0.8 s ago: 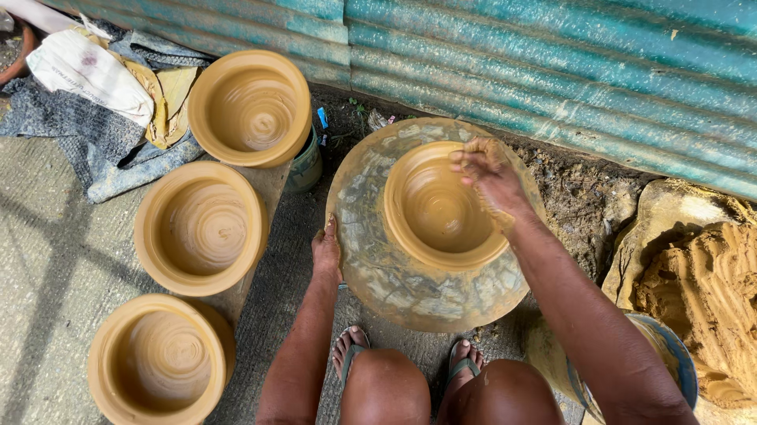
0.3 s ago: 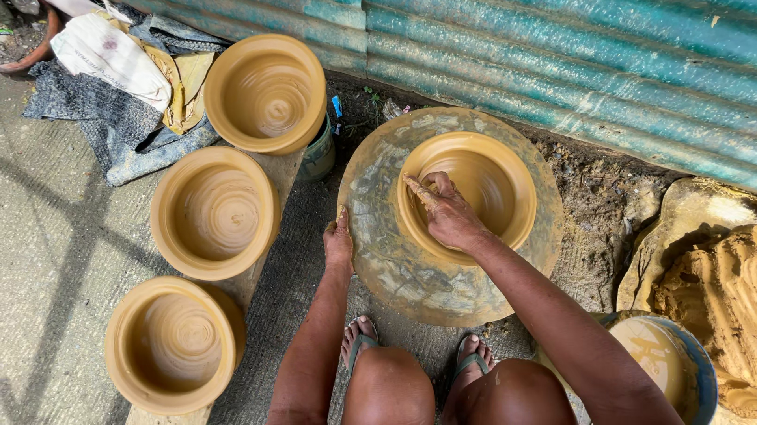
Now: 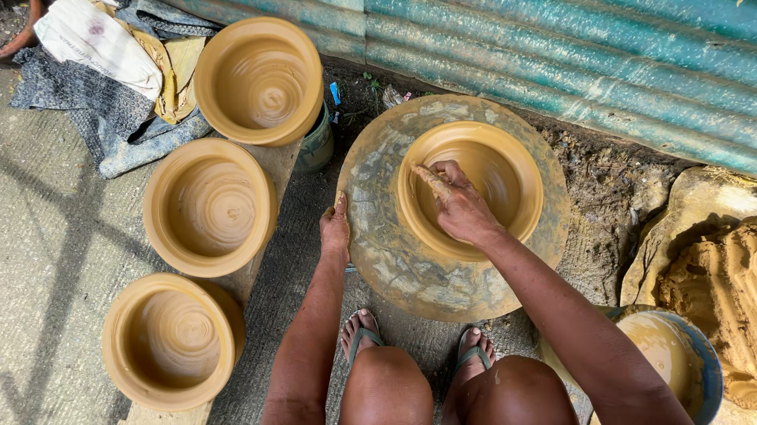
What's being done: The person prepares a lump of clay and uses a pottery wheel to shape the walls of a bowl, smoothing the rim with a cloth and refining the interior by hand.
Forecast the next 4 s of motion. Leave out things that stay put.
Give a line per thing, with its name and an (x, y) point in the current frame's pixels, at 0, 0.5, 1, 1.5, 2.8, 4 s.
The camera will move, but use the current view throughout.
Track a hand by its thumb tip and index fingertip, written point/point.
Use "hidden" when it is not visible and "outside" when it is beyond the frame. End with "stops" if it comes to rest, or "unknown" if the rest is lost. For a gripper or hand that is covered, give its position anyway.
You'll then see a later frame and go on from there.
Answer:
left hand: (343, 195)/(343, 206) (343, 198)/(336, 208) (345, 202)/(345, 207) (344, 206)/(344, 211) (383, 290)/(374, 282) (325, 183)/(343, 196)
right hand: (445, 206)/(415, 173) (447, 214)/(418, 184) (625, 158)/(633, 165) (414, 235)/(416, 182) (470, 247)/(469, 219) (428, 209)/(438, 180)

